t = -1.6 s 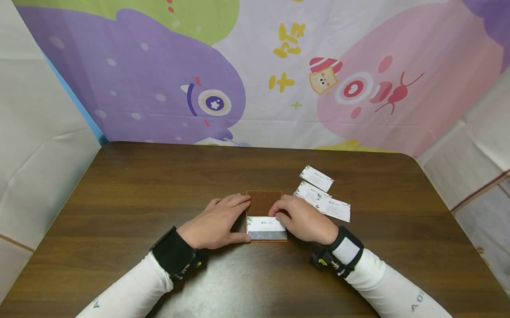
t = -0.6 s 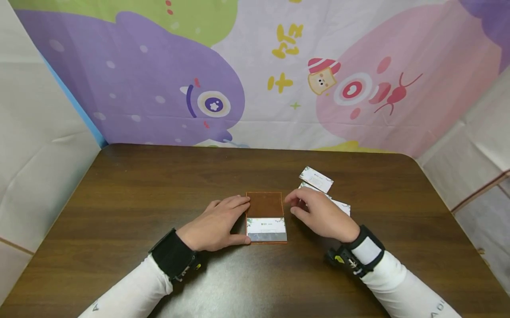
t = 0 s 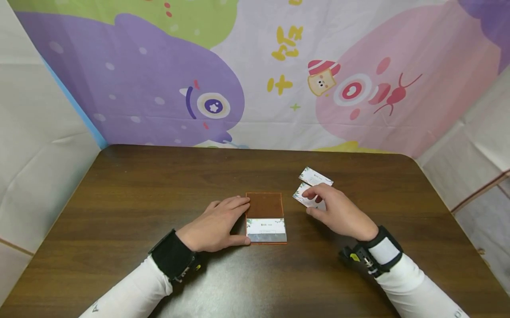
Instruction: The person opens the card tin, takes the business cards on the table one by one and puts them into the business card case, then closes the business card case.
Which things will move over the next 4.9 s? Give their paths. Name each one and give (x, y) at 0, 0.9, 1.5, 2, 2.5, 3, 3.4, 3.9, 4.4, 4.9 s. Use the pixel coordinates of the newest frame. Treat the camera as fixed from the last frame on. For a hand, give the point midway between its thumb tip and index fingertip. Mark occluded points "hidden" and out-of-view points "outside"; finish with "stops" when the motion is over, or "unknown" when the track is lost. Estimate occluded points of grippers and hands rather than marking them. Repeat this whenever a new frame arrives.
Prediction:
white floral business card: (336, 210) (336, 210) (335, 210) (334, 211) (333, 210) (331, 211) (326, 207) (315, 201) (305, 199) (293, 200)
right hand: (301, 201) (322, 203) (329, 206) (331, 210) (333, 207) (335, 202) (331, 197) (321, 191) (312, 188) (300, 189)

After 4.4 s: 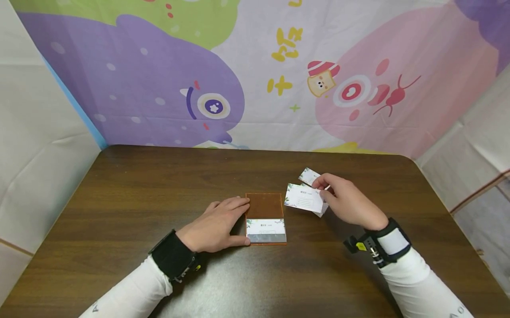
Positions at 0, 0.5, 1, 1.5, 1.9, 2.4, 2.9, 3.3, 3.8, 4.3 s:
white floral business card: (304, 198) (293, 199) (283, 200) (272, 204) (268, 209) (266, 215) (266, 221) (266, 224) stops
right hand: (311, 188) (300, 189) (290, 190) (280, 193) (275, 196) (273, 201) (273, 207) (274, 212) (274, 215) (273, 216)

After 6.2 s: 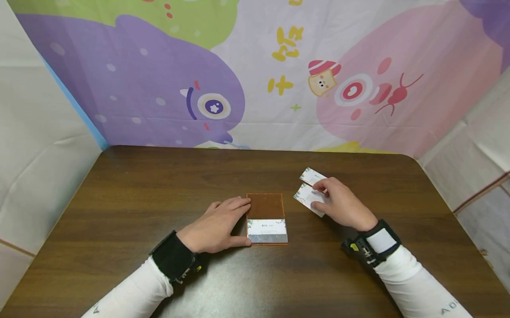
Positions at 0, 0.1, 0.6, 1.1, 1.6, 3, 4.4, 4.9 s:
white floral business card: (308, 198) (308, 198) (312, 199) (314, 200) (314, 199) (294, 194) (267, 212) (266, 218)
right hand: (308, 195) (310, 195) (316, 198) (318, 199) (318, 197) (302, 186) (274, 200) (273, 205)

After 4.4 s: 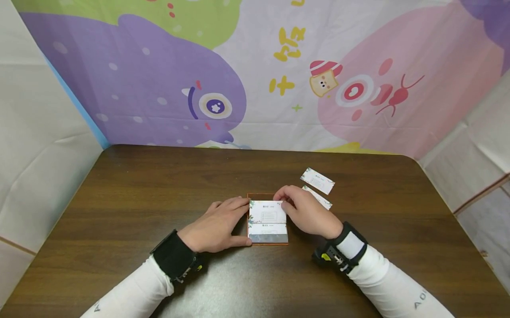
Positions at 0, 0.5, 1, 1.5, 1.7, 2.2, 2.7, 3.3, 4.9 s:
white floral business card: (268, 212) (267, 217) (267, 223) (267, 225) stops
right hand: (274, 200) (274, 204) (274, 210) (275, 214) (275, 215) (274, 217) (273, 219) (279, 210) (310, 198)

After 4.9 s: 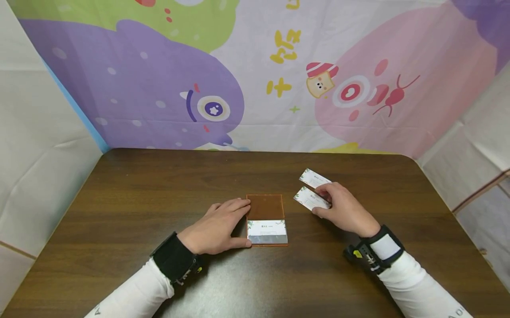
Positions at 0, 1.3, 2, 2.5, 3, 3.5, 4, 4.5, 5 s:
white floral business card: (310, 200) (311, 201) (309, 199) (300, 195) (289, 197) (279, 201) (271, 205) (267, 211) (266, 216)
right hand: (309, 199) (315, 204) (318, 193) (310, 188) (298, 188) (287, 190) (279, 193) (275, 197) (273, 201)

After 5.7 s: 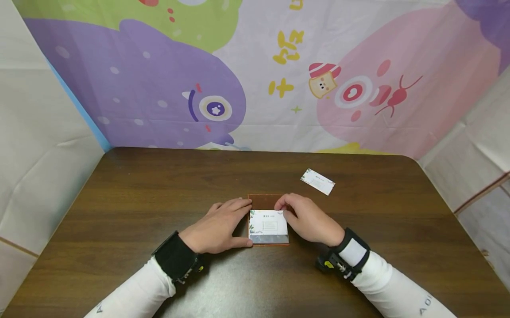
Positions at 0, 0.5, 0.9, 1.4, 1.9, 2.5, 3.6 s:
right hand: (276, 209) (276, 213) (275, 216) (275, 217) (276, 216) (281, 205) (303, 182)

